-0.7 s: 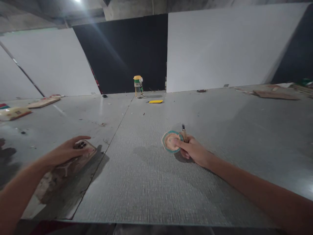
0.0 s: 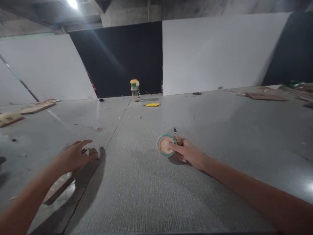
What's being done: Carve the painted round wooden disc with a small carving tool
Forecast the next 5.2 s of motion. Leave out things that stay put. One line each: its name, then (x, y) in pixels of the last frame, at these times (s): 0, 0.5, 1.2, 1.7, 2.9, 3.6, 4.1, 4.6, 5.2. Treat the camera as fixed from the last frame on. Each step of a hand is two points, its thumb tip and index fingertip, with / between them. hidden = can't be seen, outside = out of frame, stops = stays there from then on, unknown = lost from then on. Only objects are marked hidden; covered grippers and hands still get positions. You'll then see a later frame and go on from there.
painted round wooden disc: (166, 146) (157, 146) (150, 145) (149, 150) (149, 144) (148, 146) (149, 148) (148, 151) (147, 159)
small wooden-handled carving tool: (178, 138) (170, 139) (167, 151) (167, 148) (170, 148) (170, 150) (169, 151) (169, 154) (169, 159)
left hand: (98, 149)/(94, 140) (161, 147)/(161, 142) (151, 141)/(154, 141) (155, 151)/(151, 144) (158, 150)/(155, 138) (158, 151)/(154, 138) (151, 155)/(155, 140) (156, 156)/(158, 150) (148, 144)/(158, 153)
right hand: (167, 143)/(174, 147) (161, 146)/(161, 142) (164, 153)/(160, 150) (165, 151)/(161, 148) (170, 151)/(161, 146) (168, 152)/(160, 148) (168, 153)/(158, 147) (169, 158)/(159, 153) (167, 162)/(158, 157)

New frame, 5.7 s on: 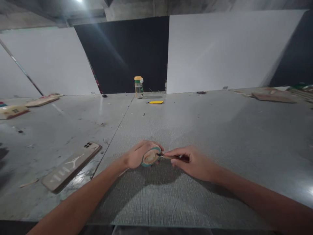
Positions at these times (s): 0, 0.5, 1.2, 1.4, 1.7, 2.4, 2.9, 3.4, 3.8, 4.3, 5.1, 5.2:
painted round wooden disc: (152, 156) (150, 154) (150, 149) (151, 150) (150, 151) (149, 152) (149, 150) (150, 152) (152, 149) (151, 145) (153, 146) (153, 148)
small wooden-handled carving tool: (173, 157) (172, 156) (174, 152) (173, 153) (174, 154) (173, 155) (173, 154) (173, 154) (173, 151) (176, 148) stops
left hand: (156, 143)/(163, 153) (156, 141)/(163, 153) (151, 136)/(160, 144) (152, 137)/(161, 146) (151, 136)/(162, 146) (152, 137)/(161, 149) (152, 134)/(161, 148) (153, 136)/(162, 147) (153, 135)/(161, 142) (149, 132)/(159, 135) (153, 134)/(160, 140) (153, 134)/(160, 142)
right hand: (172, 161)/(162, 157) (172, 161)/(162, 156) (173, 155)/(161, 150) (173, 156)/(160, 151) (174, 157)/(161, 154) (171, 159)/(161, 155) (171, 157)/(161, 154) (173, 157)/(162, 155) (173, 152)/(162, 150) (175, 149)/(165, 145) (175, 152)/(165, 147) (175, 152)/(164, 148)

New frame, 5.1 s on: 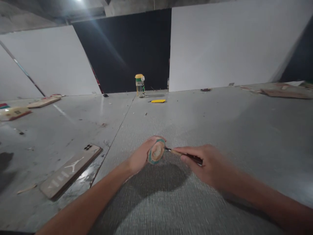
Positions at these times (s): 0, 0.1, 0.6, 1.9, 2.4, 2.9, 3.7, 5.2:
painted round wooden disc: (157, 151) (157, 153) (158, 151) (158, 154) hidden hidden (160, 157) (157, 165)
small wooden-handled carving tool: (183, 155) (183, 155) (184, 154) (183, 155) (184, 155) (183, 154) (182, 155) (181, 163)
left hand: (157, 137)/(165, 144) (158, 138)/(165, 145) (159, 138)/(167, 148) (162, 141)/(169, 143) unknown
right hand: (183, 157)/(170, 152) (182, 157)/(170, 153) (184, 156)/(172, 152) (183, 158)/(172, 152) (183, 159)/(171, 153) (181, 157)/(171, 153) (181, 158)/(171, 153) (180, 165)/(169, 162)

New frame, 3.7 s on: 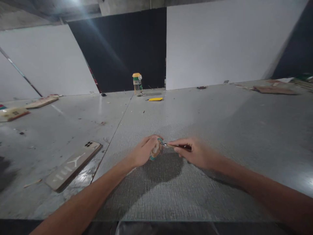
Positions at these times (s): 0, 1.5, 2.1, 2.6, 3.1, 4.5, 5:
painted round wooden disc: (156, 149) (154, 155) (153, 152) (152, 148) (153, 147) (156, 148) (158, 146)
small wooden-handled carving tool: (176, 146) (175, 153) (175, 150) (174, 150) (172, 152) (172, 153) (170, 150)
left hand: (157, 135)/(164, 143) (160, 143)/(167, 155) (156, 139)/(166, 147) (152, 135)/(165, 139) (154, 136)/(165, 138) (155, 138)/(163, 141) (156, 135)/(163, 137)
right hand: (175, 149)/(166, 145) (174, 155)/(164, 153) (172, 153)/(165, 150) (173, 150)/(163, 145) (172, 149)/(162, 146) (169, 152)/(160, 150) (170, 150)/(161, 146)

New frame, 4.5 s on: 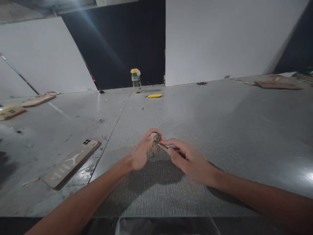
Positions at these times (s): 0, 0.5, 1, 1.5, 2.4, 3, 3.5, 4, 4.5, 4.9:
painted round wooden disc: (154, 146) (155, 143) (158, 143) (154, 140) (150, 142) (149, 141) (149, 139) (151, 141) stops
left hand: (153, 135)/(161, 138) (153, 132)/(161, 134) (153, 131)/(163, 131) (153, 128)/(159, 129) (149, 129)/(160, 133) (149, 129)/(160, 131) (148, 128)/(158, 129) (150, 129)/(159, 132) (152, 130)/(158, 131) (155, 131)/(160, 133)
right hand: (167, 150)/(158, 147) (168, 148)/(159, 143) (169, 146)/(160, 140) (169, 141)/(163, 140) (169, 147)/(163, 142) (168, 151)/(159, 148) (167, 152)/(158, 148) (169, 154)/(158, 150) (170, 155)/(156, 150) (171, 156)/(155, 151)

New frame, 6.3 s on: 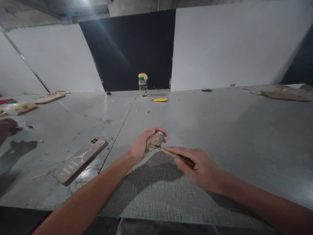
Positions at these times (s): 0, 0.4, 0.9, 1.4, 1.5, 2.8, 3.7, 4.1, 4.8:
painted round wooden disc: (155, 141) (158, 142) (157, 140) (157, 144) (158, 144) (158, 144) (160, 143) (159, 146) (162, 146)
left hand: (156, 130)/(166, 134) (159, 130)/(168, 136) (156, 128)/(165, 133) (159, 133)/(168, 138) (159, 134)/(169, 138) (161, 133)/(169, 137) (163, 134)/(170, 139) (164, 135)/(171, 139) (166, 140)/(173, 142)

